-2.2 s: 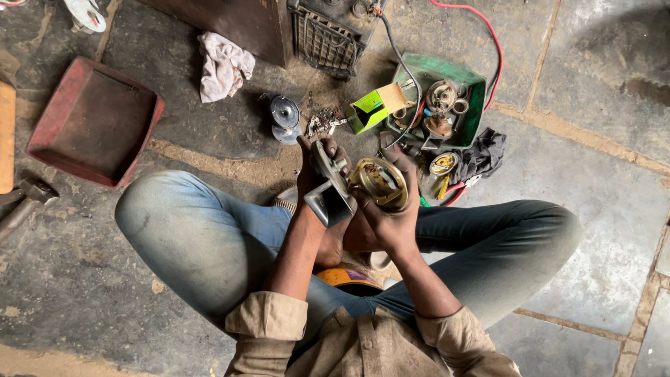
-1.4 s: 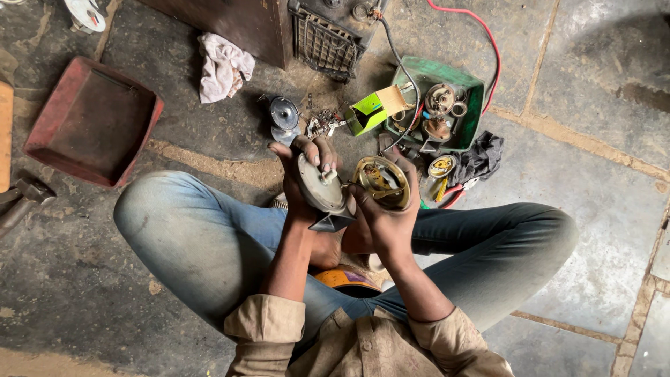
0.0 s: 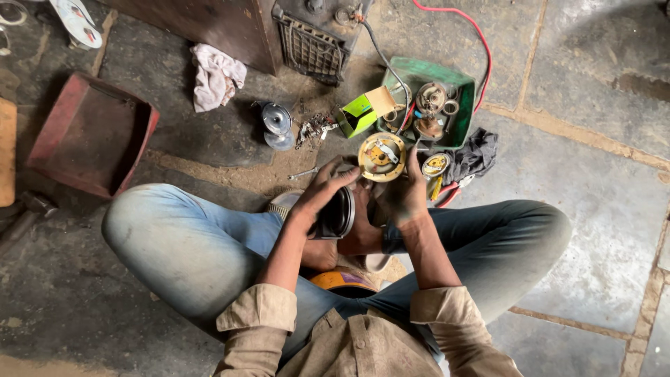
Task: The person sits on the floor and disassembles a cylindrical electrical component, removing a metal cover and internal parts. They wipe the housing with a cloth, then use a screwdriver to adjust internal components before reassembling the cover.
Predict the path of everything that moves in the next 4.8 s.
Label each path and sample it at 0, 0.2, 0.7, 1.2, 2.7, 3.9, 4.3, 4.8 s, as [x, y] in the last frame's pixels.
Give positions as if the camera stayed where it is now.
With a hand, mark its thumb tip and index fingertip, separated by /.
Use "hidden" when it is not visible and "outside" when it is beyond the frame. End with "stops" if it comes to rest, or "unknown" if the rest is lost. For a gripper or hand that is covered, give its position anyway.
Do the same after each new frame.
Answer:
black horn housing: [334, 213] [337, 215] [341, 213] [347, 209] [318, 192] [309, 195] [322, 192] [370, 178]
brass horn coil body: [382, 157] [381, 157] [366, 166] [366, 159] [314, 135] [308, 136] [317, 136] [315, 139]
left hand: [357, 171]/[360, 164] [361, 178]/[357, 160] [364, 172]/[359, 150] [363, 162]/[357, 147] [307, 137]/[304, 126] [299, 143]/[296, 131] [308, 139]/[306, 129] [306, 140]/[305, 134]
right hand: [418, 144]/[379, 143] [417, 147]/[380, 143] [404, 151]/[372, 145] [370, 193]/[375, 177] [386, 179]/[391, 176] [336, 151]/[337, 158] [355, 165]/[338, 167] [374, 180]/[372, 164]

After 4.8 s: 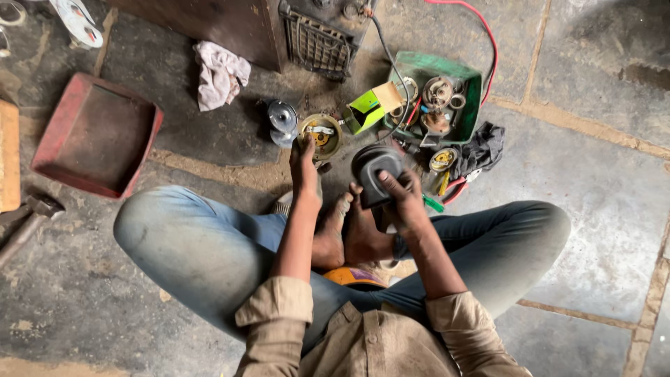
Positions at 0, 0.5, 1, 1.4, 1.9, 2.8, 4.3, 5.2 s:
black horn housing: [377, 174] [395, 174] [356, 175] [358, 186] [357, 178] [340, 168] stops
brass horn coil body: [320, 136] [320, 174] [320, 169] [320, 169] [320, 169] hidden hidden hidden
silver metal diaphragm disc: hidden hidden [355, 171] [357, 185] [357, 176] [359, 165] hidden [375, 192]
green-handled screwdriver: [429, 201] [429, 201] [429, 201] [429, 201] [429, 201] [429, 201] [410, 189] [436, 185]
left hand: [311, 137]/[310, 131] [321, 163]/[304, 161] [348, 157]/[357, 155] [356, 169]/[356, 163] [342, 159]/[354, 156] [318, 156]/[333, 149] [315, 152]/[340, 137] [318, 156]/[338, 145]
right hand: [381, 176]/[379, 160] [396, 182]/[401, 157] [362, 201]/[373, 165] [381, 176]/[375, 169] [376, 166]/[371, 163] [372, 168]/[375, 163] [408, 194]/[413, 180] [404, 175]/[419, 157]

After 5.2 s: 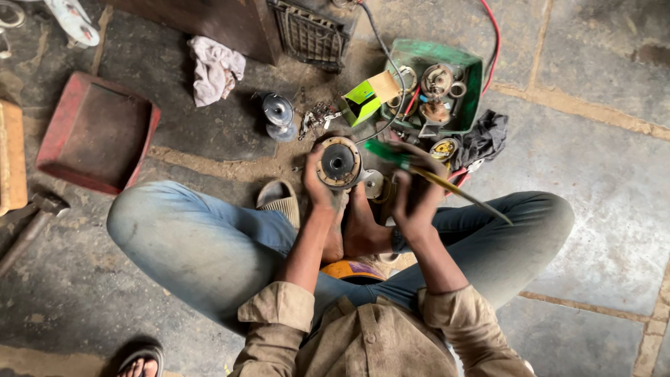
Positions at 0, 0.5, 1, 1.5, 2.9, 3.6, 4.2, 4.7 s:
green-handled screwdriver: [431, 176] [436, 188] [430, 184] [405, 169] [391, 181] stops
left hand: [316, 149]/[335, 138] [318, 151]/[337, 141] [316, 146]/[336, 138] [323, 147]/[341, 140] [327, 142]/[342, 138] stops
right hand: [400, 167]/[415, 148] [403, 181]/[408, 159] [395, 168]/[398, 143] [380, 173]/[380, 153] [396, 185]/[399, 181] [396, 190]/[394, 177] [394, 191]/[399, 172] [387, 189]/[392, 187]

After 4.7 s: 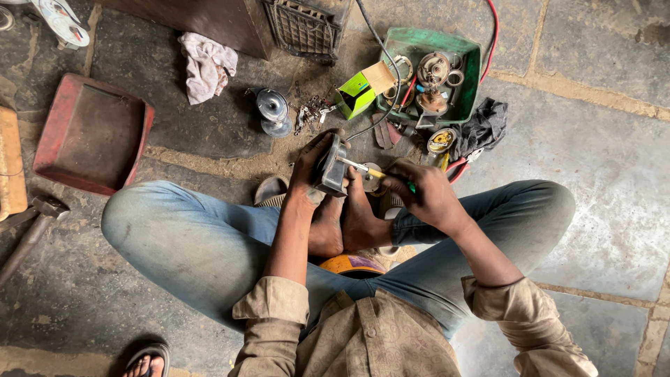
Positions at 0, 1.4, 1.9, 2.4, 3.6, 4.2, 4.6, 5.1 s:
black horn housing: [331, 167] [339, 165] [337, 165] [336, 164] [340, 162] [340, 160] [346, 167] [346, 171]
tan gasket ring: hidden hidden hidden hidden hidden [337, 157] [346, 165] [346, 169]
green-handled screwdriver: [385, 177] [404, 181] [402, 175] [398, 177] [407, 179] [413, 176] [402, 175] [397, 179]
left hand: [325, 135]/[340, 133] [333, 137]/[340, 130] [331, 137]/[338, 131] [330, 136]/[338, 129] [333, 136]/[340, 130] [332, 135]/[337, 129] [332, 134]/[347, 135] [315, 136]/[352, 146]
right hand: [384, 183]/[390, 180] [381, 178]/[387, 167] [380, 175]/[381, 165] [375, 177]/[377, 167] [376, 172]/[385, 165] [381, 166]/[380, 149] [378, 199]/[360, 169] [375, 199]/[360, 182]

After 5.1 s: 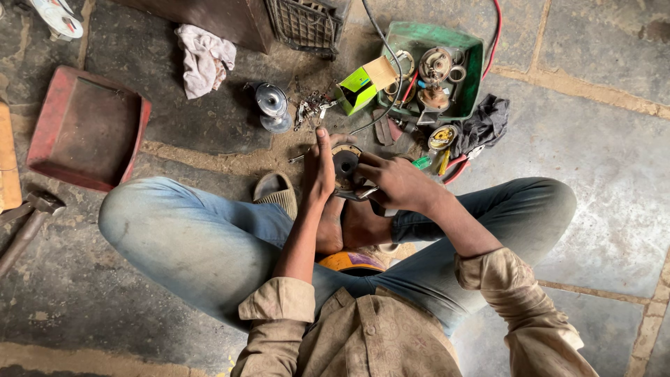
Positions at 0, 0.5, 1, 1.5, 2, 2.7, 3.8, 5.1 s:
black horn housing: [347, 168] [344, 165] [345, 161] [343, 161] [344, 159] [317, 145] [304, 148] [306, 145]
tan gasket ring: [347, 165] [344, 165] [345, 160] [343, 161] [345, 157] [389, 138] stops
green-handled screwdriver: [398, 176] [407, 177] [411, 177] [396, 181] [392, 188] [431, 164] [423, 179] [423, 179]
dark gray cloth: [485, 123] [485, 123] [485, 123] [485, 123] [485, 123] [485, 123] [487, 120] [457, 167]
left hand: [315, 131]/[352, 142] [309, 134]/[347, 140] [294, 135]/[345, 135] [293, 136]/[344, 136] [309, 132]/[346, 136] [309, 127]/[305, 123] [247, 141]/[277, 101] [273, 126]/[300, 112]
right hand: [376, 196]/[360, 179] [366, 172]/[379, 155] [365, 170]/[359, 150] [351, 169]/[360, 161] [341, 187]/[347, 165] [401, 143]/[402, 144] [460, 136]/[464, 137] [454, 152]/[439, 144]

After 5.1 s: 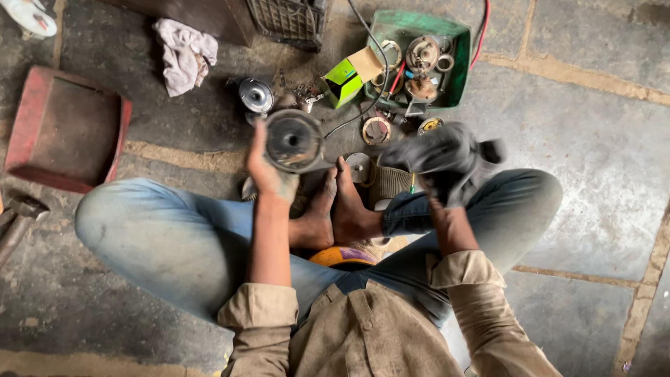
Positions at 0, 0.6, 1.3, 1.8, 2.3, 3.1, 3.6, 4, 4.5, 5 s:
black horn housing: [292, 140] [306, 149] [325, 140] [306, 149] [294, 150] [291, 148] [298, 148] [295, 151] [309, 152] [306, 153]
dark gray cloth: [442, 159] [424, 162] [338, 176] [354, 153] [320, 165] [332, 162] [333, 153] [313, 161] [357, 130] [318, 190]
left hand: [256, 122]/[285, 106] [276, 123]/[310, 115] [304, 128]/[312, 109] [291, 144]/[312, 111] [267, 148]/[295, 114] [267, 142]/[288, 112] [280, 142]/[299, 114] [275, 146]/[295, 116] [306, 137]/[325, 121] [284, 143]/[308, 122]
right hand: [443, 143]/[428, 135] [425, 155]/[414, 145] [336, 214]/[334, 202] [369, 166]/[358, 155] [328, 198]/[329, 175] [327, 182]/[324, 165] [334, 159]/[334, 147] [328, 173]/[325, 159] [364, 154]/[343, 140] [333, 197]/[323, 186]

